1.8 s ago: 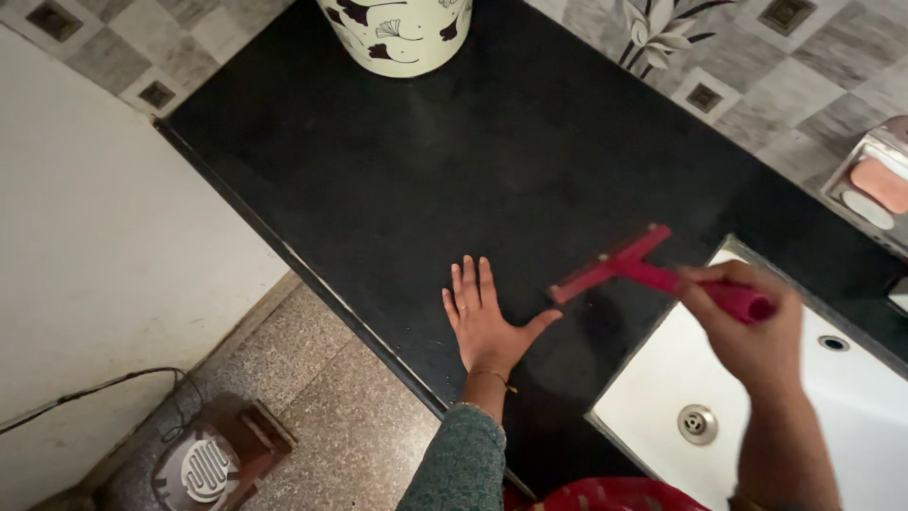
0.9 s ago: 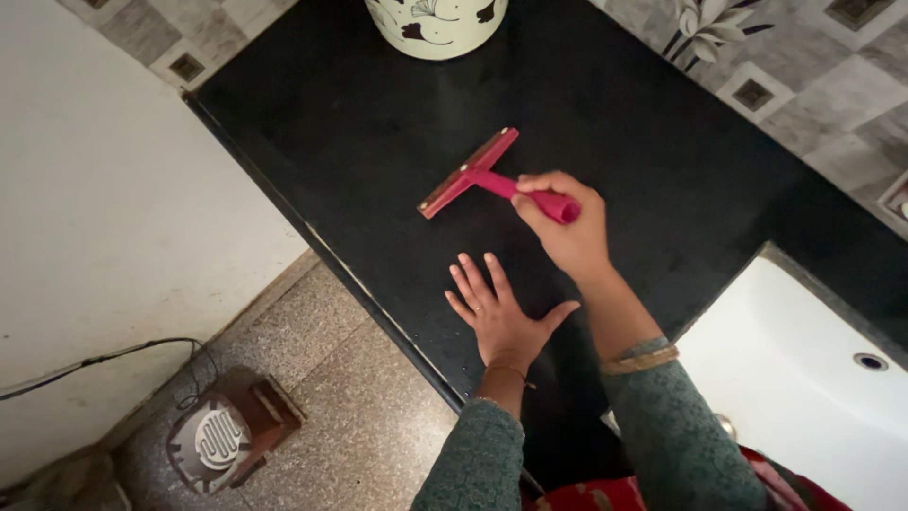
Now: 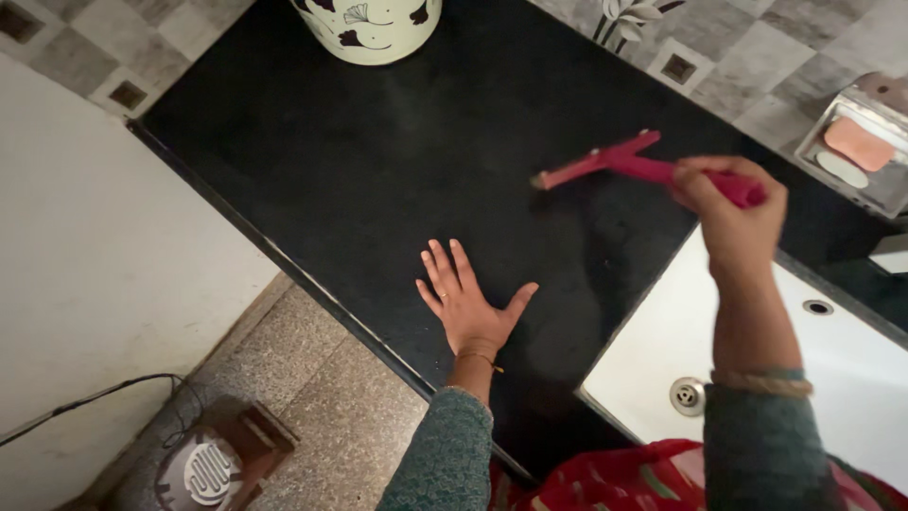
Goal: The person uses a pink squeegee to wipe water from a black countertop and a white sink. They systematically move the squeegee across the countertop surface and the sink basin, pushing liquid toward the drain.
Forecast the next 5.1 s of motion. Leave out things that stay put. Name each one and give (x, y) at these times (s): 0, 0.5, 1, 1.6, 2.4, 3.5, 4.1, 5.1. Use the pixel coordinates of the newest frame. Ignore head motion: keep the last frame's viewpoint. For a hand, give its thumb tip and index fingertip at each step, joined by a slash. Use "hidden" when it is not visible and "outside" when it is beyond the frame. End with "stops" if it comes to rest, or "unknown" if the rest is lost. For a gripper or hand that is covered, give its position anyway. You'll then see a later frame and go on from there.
pink squeegee: (629, 165) (640, 209) (678, 271) (663, 253) (607, 253) (481, 196) (499, 248) (456, 199)
left hand: (536, 285)/(449, 241) (532, 283)/(452, 241) (529, 284)/(456, 245) (525, 282)/(462, 245) (529, 342)/(478, 297) (535, 345)/(469, 292) (536, 342)/(471, 290) (535, 345)/(475, 288)
right hand: (684, 174)/(685, 167) (694, 223)/(697, 217) (739, 280)/(742, 273) (710, 269)/(714, 273) (639, 260)/(646, 252) (515, 201)/(520, 192) (536, 249)/(537, 239) (484, 202)/(490, 192)

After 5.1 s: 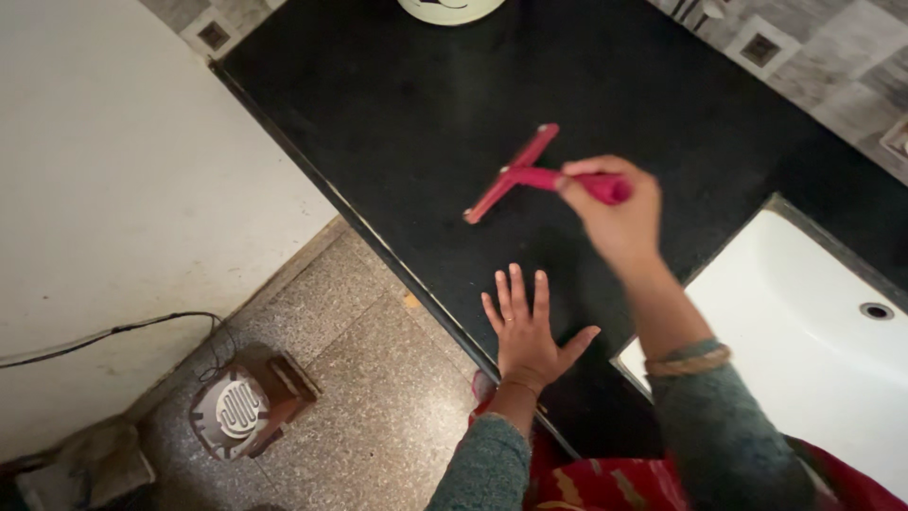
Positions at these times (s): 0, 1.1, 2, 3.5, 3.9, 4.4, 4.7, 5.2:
pink squeegee: (532, 177) (540, 286) (794, 415) (798, 257) (682, 204) (791, 264) (809, 263) (735, 159)
left hand: (594, 332)/(537, 271) (581, 347)/(516, 296) (644, 383)/(586, 319) (681, 356)/(624, 274) (680, 352)/(624, 274) (672, 340)/(625, 271) (668, 336)/(623, 272) (664, 337)/(622, 272)
right hand: (561, 181)/(568, 172) (571, 304)/(575, 290) (829, 426)/(829, 405) (867, 277)/(875, 265) (717, 219)/(723, 209) (865, 283)/(865, 271) (863, 268)/(865, 262) (770, 173)/(778, 171)

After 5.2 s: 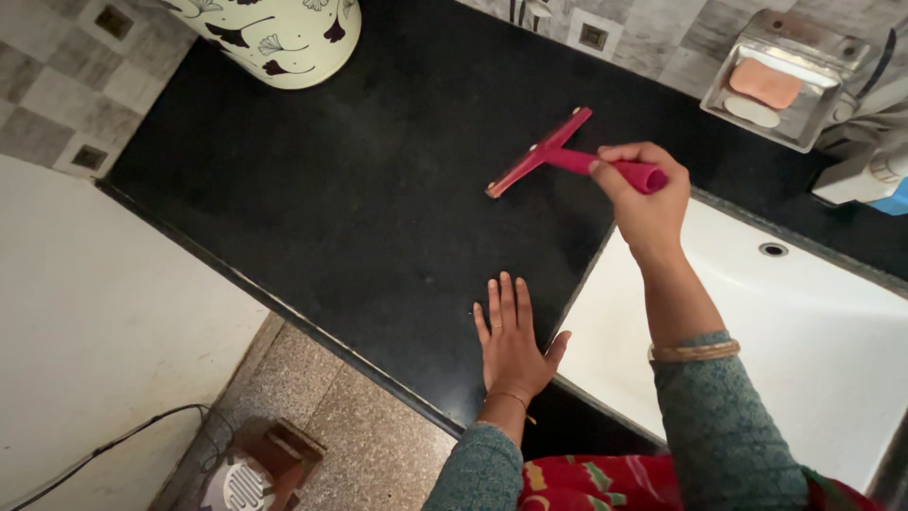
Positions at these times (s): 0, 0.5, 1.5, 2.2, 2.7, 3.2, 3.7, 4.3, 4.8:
pink squeegee: (565, 159) (662, 189) (737, 165) (725, 229) (594, 221) (658, 281) (631, 178) (648, 263) (665, 253)
right hand: (597, 165)/(604, 161) (726, 196)/(732, 190) (767, 193)/(773, 196) (785, 239)/(790, 240) (631, 241)/(637, 235) (716, 274)/(719, 265) (672, 191)/(680, 186) (700, 272)/(702, 267) (726, 272)/(727, 274)

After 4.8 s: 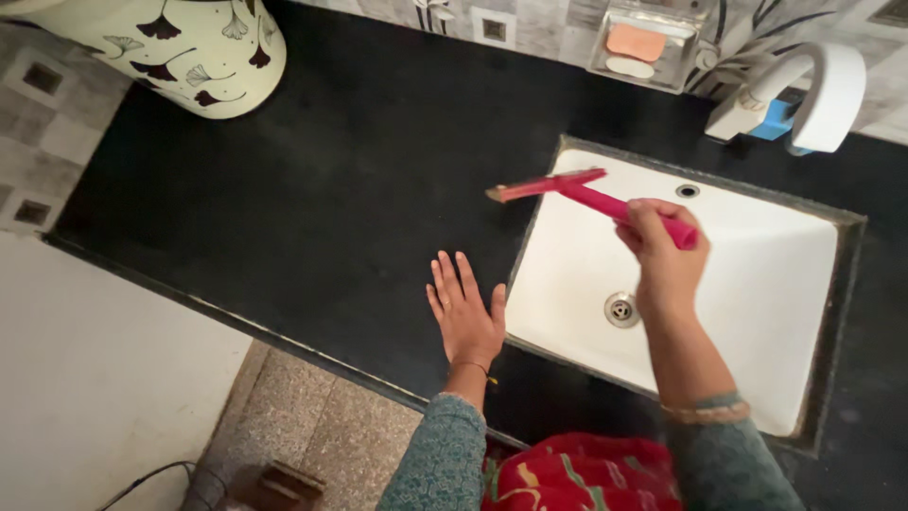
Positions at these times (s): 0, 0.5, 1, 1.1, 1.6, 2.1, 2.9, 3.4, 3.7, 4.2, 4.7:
pink squeegee: (585, 196) (594, 276) (642, 393) (630, 430) (564, 510) (581, 425) outside (719, 430) (753, 397) (809, 362) (831, 473)
right hand: (639, 202)/(640, 204) (662, 271)/(656, 274) (674, 429)/(692, 413) (656, 472)/(675, 457) outside (552, 481)/(569, 471) outside (736, 459)/(757, 440) (836, 380)/(828, 355) outside outside

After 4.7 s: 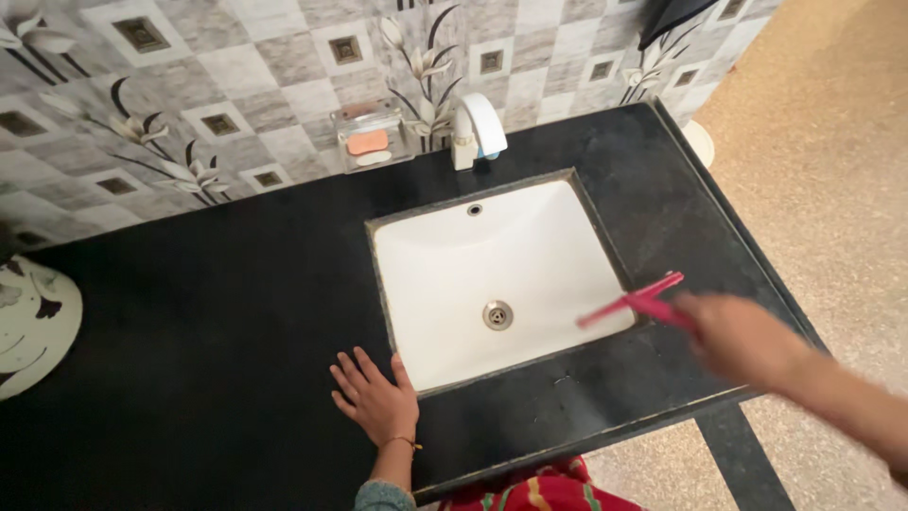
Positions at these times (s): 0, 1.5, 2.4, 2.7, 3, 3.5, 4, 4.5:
pink squeegee: (645, 305) (629, 411) (612, 396) (623, 430) (572, 359) (695, 349) (765, 359) (670, 313)
right hand: (698, 337)/(675, 310) (690, 478)/(691, 455) (672, 460)/(670, 434) (675, 497)/(677, 474) (613, 420)/(614, 400) (757, 421)/(765, 405) (846, 405)/(846, 396) (762, 347)/(754, 325)

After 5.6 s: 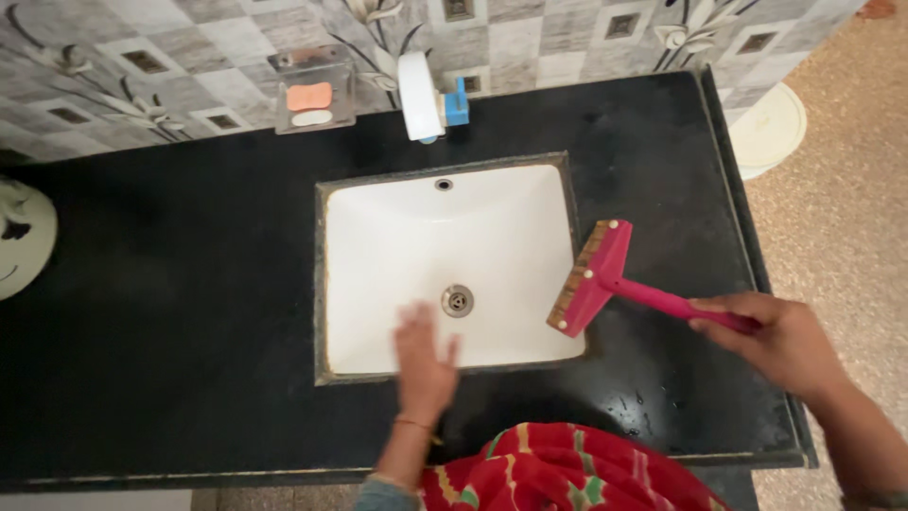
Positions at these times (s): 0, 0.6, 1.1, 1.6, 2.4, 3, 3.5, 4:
pink squeegee: (624, 288) (740, 292) (668, 238) (723, 267) (734, 274) (616, 229) (710, 197) (632, 119)
left hand: (456, 336)/(426, 303) (599, 355)/(603, 308) (604, 356)/(601, 300) (602, 356)/(594, 297) (602, 354)/(593, 297) (603, 351)/(591, 291) stops
right hand: (703, 330)/(701, 305) (842, 340)/(835, 321) (749, 266)/(745, 244) (825, 312)/(825, 295) (833, 306)/(830, 290) (689, 253)/(686, 235) (785, 239)/(789, 236) (690, 148)/(692, 142)

